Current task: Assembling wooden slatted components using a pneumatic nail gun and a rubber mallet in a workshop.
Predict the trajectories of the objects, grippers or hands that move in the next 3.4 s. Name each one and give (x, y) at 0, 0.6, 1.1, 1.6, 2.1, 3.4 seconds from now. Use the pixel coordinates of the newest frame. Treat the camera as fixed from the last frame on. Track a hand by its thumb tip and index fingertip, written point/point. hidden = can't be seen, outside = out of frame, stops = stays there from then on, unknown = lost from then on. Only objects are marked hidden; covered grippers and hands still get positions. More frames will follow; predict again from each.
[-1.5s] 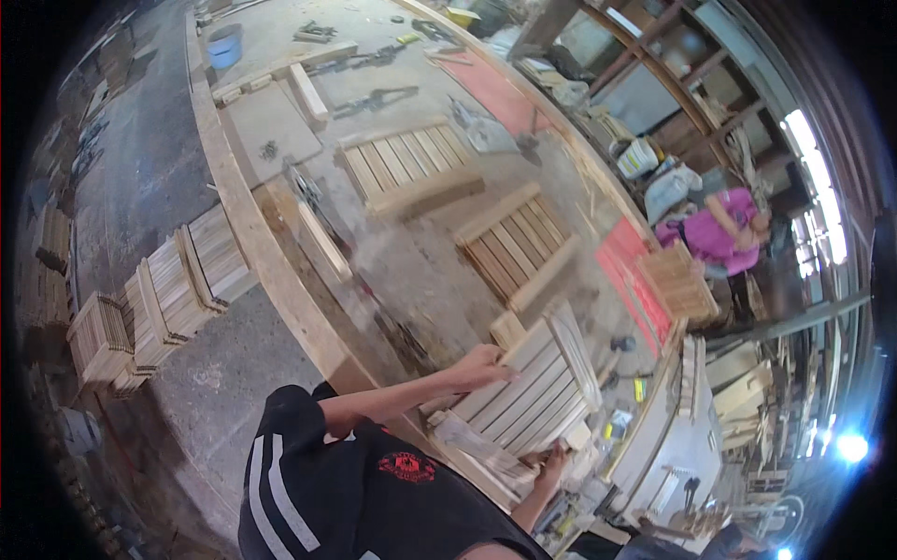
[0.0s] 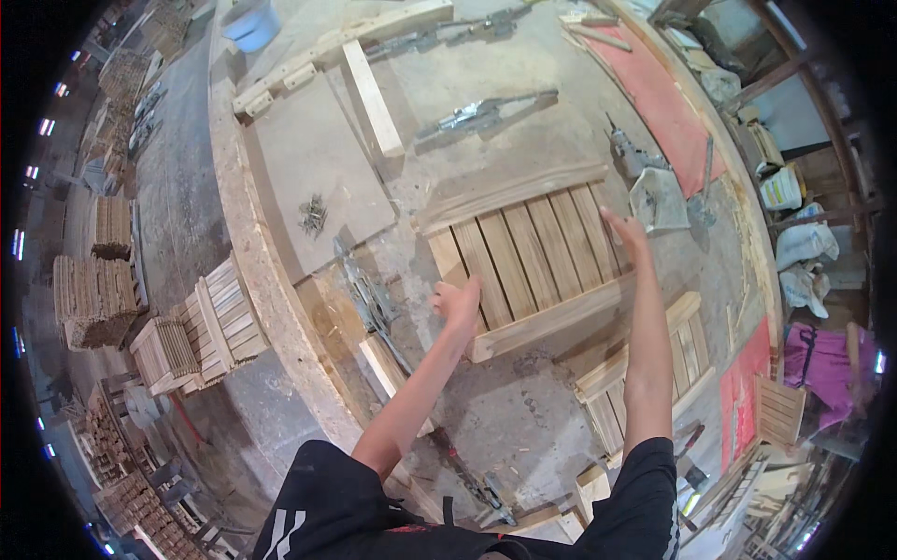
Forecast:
slatted wooden panel: (530, 259) (533, 278) (474, 385) (356, 400) (359, 422) (359, 422)
left hand: (472, 281)/(444, 286) (455, 281)/(442, 282) (365, 376)/(375, 375) (295, 413)/(302, 408) (279, 420)/(261, 411) outside
right hand: (601, 211)/(617, 221) (617, 243)/(627, 259) (603, 348)/(616, 347) (419, 364)/(454, 349) (487, 434)/(506, 410) outside

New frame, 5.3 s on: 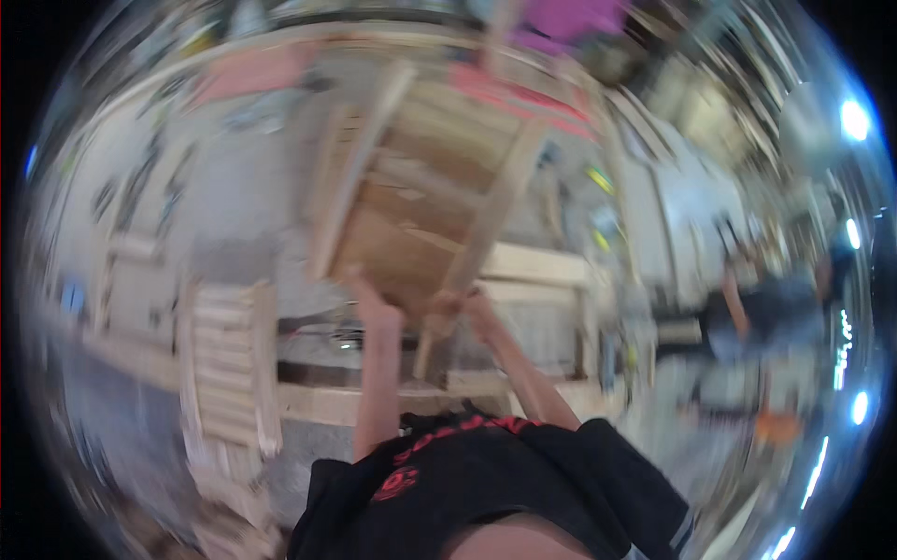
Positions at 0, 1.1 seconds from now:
slatted wooden panel: (425, 196) (512, 339)
left hand: (364, 280)/(376, 270) (427, 349)/(418, 348)
right hand: (453, 299)/(450, 298) (537, 379)/(541, 374)

